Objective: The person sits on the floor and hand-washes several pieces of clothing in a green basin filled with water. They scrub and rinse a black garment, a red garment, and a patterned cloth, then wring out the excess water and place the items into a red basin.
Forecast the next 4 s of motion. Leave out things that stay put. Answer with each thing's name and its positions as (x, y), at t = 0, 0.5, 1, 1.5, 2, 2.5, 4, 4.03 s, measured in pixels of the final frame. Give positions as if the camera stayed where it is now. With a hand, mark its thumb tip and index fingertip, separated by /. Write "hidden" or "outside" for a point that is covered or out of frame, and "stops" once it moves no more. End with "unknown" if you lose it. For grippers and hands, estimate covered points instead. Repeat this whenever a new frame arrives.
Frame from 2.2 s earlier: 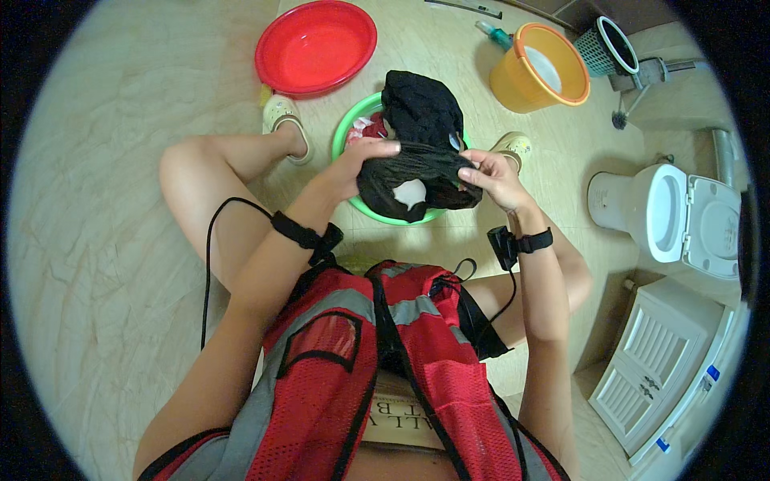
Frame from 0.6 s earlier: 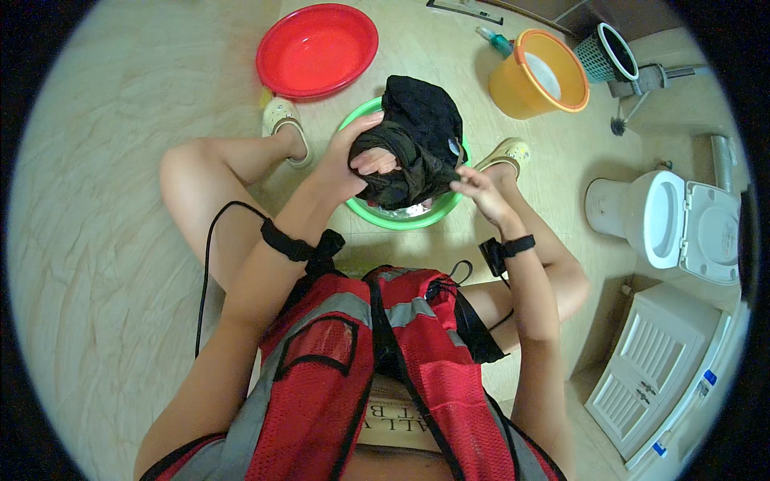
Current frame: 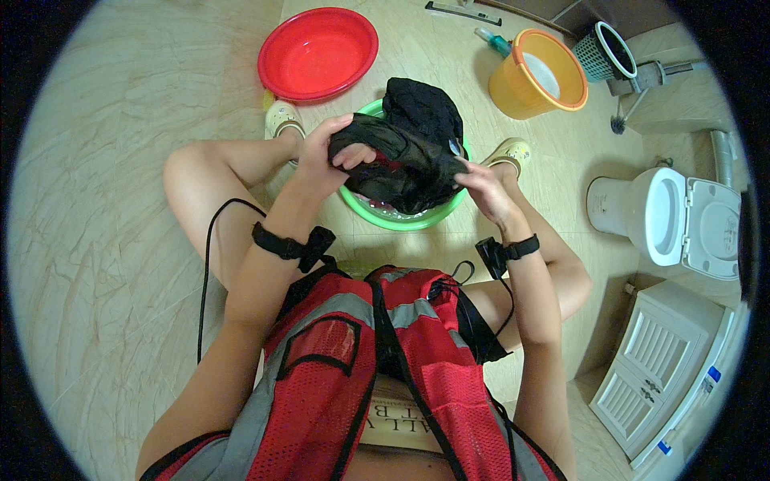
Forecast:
small black garment: (403, 166) (412, 167) (404, 189) (412, 167) (414, 158) (421, 193) (397, 218) (398, 218)
left hand: (350, 119)/(341, 145) (394, 128)/(405, 145) (412, 132)/(418, 144) (388, 98)/(384, 127) (378, 101)/(388, 123) (420, 155)/(433, 168) (391, 232)/(387, 233) (390, 231)/(386, 233)
right hand: (456, 174)/(440, 163) (415, 126)/(414, 147) (417, 139)/(419, 161) (427, 198)/(432, 177) (460, 152)/(455, 137) (429, 155)/(437, 164) (394, 225)/(397, 214) (394, 223)/(397, 212)

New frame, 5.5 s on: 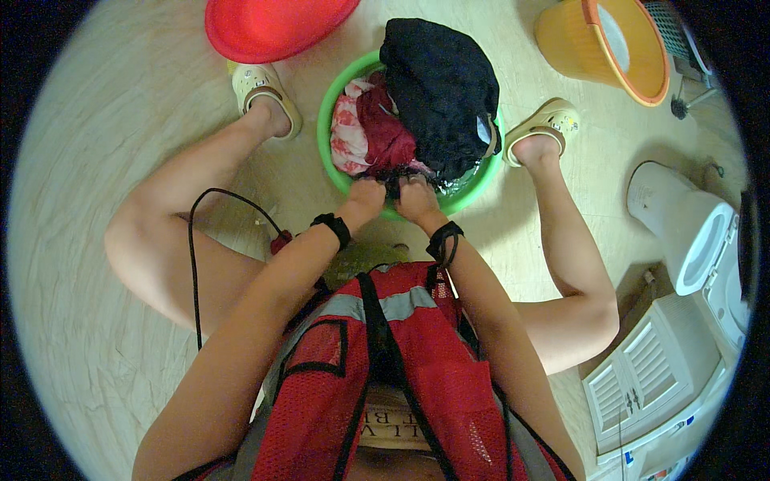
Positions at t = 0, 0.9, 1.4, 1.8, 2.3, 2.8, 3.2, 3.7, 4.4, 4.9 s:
small black garment: (392, 183) (414, 225) (407, 178) (396, 176) (405, 179) (402, 204) (392, 226) (423, 192) (420, 211) (379, 159)
left hand: (378, 195)/(376, 191) (377, 213)/(386, 200) (402, 190)/(399, 170) (391, 201)/(401, 178) (395, 186)/(394, 186) (416, 182)/(398, 202) (360, 213)/(331, 247) (398, 148)/(431, 160) (419, 154)/(437, 155) (413, 157)/(410, 154)
right hand: (401, 201)/(406, 183) (444, 249)/(449, 225) (422, 198)/(424, 170) (392, 220)/(411, 182) (392, 221)/(407, 183) (402, 212)/(405, 157) (409, 203)/(411, 179) (425, 207)/(442, 158) (435, 260)/(409, 241) (410, 199)/(422, 182)

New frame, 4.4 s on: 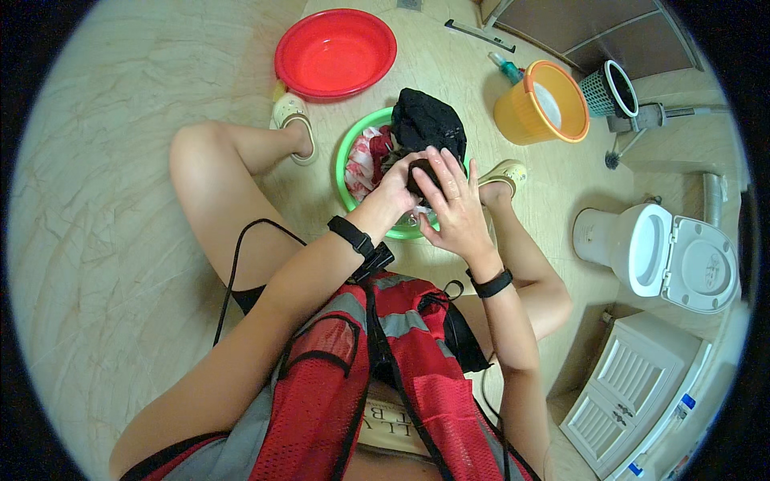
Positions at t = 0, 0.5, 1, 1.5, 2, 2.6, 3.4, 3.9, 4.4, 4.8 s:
small black garment: (422, 177) (390, 160) (417, 152) (402, 152) (402, 140) (412, 152) (413, 186) (405, 188) (406, 190) (420, 175)
left hand: (420, 151)/(431, 154) (415, 158)/(412, 158) (435, 158)/(429, 159) (421, 143)/(414, 149) (425, 139)/(421, 141) (429, 157)/(424, 146) (448, 189)/(447, 166) (435, 175)/(435, 179) (423, 200)/(415, 181) (423, 169)/(419, 156)
right hand: (433, 205)/(425, 163) (407, 193)/(416, 183) (408, 205)/(408, 200) (408, 203)/(431, 157) (399, 172)/(410, 165) (414, 188)/(412, 174) (440, 138)/(428, 139) (433, 202)/(416, 145) (434, 179)/(437, 168) (426, 166)/(433, 163)

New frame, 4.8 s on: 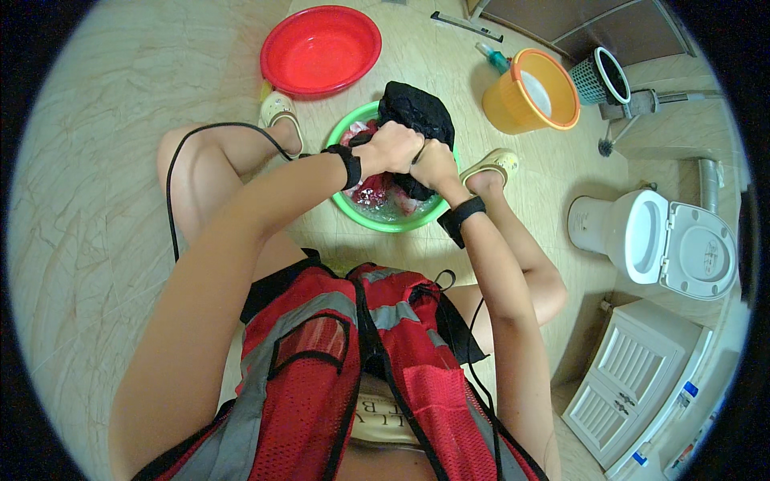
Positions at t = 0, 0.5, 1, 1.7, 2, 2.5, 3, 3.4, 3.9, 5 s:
small black garment: (409, 168) (401, 156) (374, 135) (320, 55) stops
dark red garment: (373, 188) (373, 188) (373, 188) (373, 188) (379, 188) (395, 178) (417, 149) (456, 114) (509, 83) (380, 213)
left hand: (410, 161)/(406, 148) (406, 171)/(408, 157) (359, 122)/(367, 112) (365, 172)/(371, 155) (366, 188)/(373, 170) (403, 180)/(401, 171) (407, 147)/(411, 130) (461, 141)/(458, 81) (424, 167)/(421, 124) (367, 225)/(381, 204)
right hand: (414, 158)/(421, 155) (409, 178)/(412, 181) (396, 158)/(416, 134) (412, 196)/(411, 194) (408, 209)/(408, 205) (392, 191)/(402, 164) (436, 163)/(429, 138) (457, 133)/(459, 99) (584, 90)/(583, 57) (384, 229)/(387, 205)

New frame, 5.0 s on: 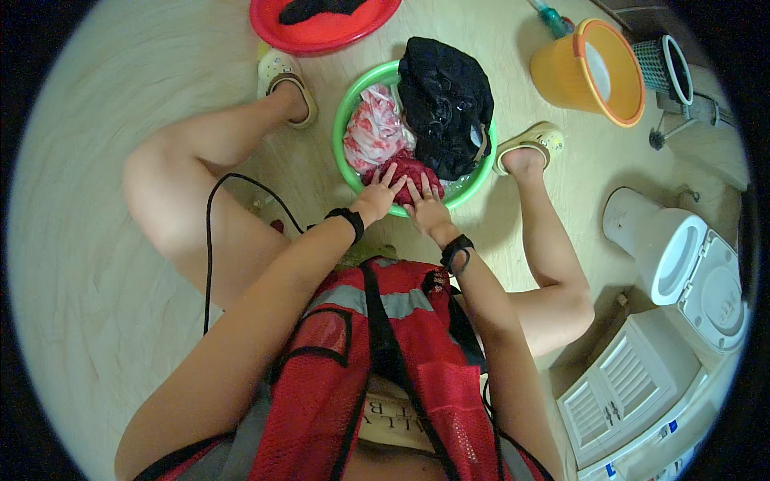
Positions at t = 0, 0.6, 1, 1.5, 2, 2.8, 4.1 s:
dark red garment: (403, 178) (404, 187) (409, 191) (434, 181) (433, 179) (410, 186) (405, 195)
left hand: (386, 201)/(403, 178) (393, 198)/(390, 200) (398, 198)/(392, 187) (411, 162)/(416, 152) (395, 158)/(413, 153) (379, 200)/(379, 196) (394, 189)/(401, 182)
right hand: (405, 207)/(410, 179) (404, 197)/(404, 184) (420, 194)/(415, 192) (469, 192)/(459, 192) (480, 206)/(469, 189) (396, 206)/(404, 193) (401, 199)/(403, 197)

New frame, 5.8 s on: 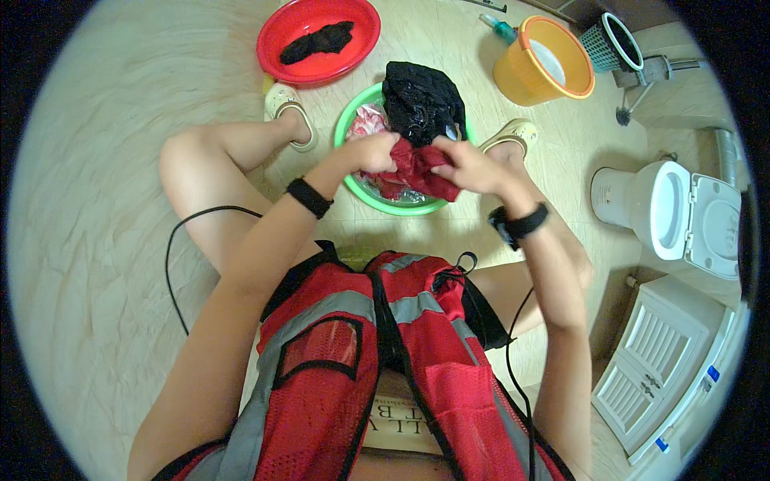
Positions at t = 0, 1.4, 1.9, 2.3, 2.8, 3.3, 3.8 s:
dark red garment: (415, 170) (411, 187) (400, 202) (397, 197) (404, 195) (400, 190) (420, 156)
left hand: (390, 169)/(395, 146) (382, 197)/(394, 178) (378, 208)/(378, 211) (384, 205)/(387, 199) (378, 210)/(382, 204) (373, 197)/(377, 196) (393, 131)/(396, 122)
right hand: (435, 172)/(433, 156) (416, 205)/(417, 185) (397, 213)/(402, 207) (400, 206)/(403, 196) (388, 215)/(390, 201) (416, 206)/(417, 206) (481, 159)/(484, 156)

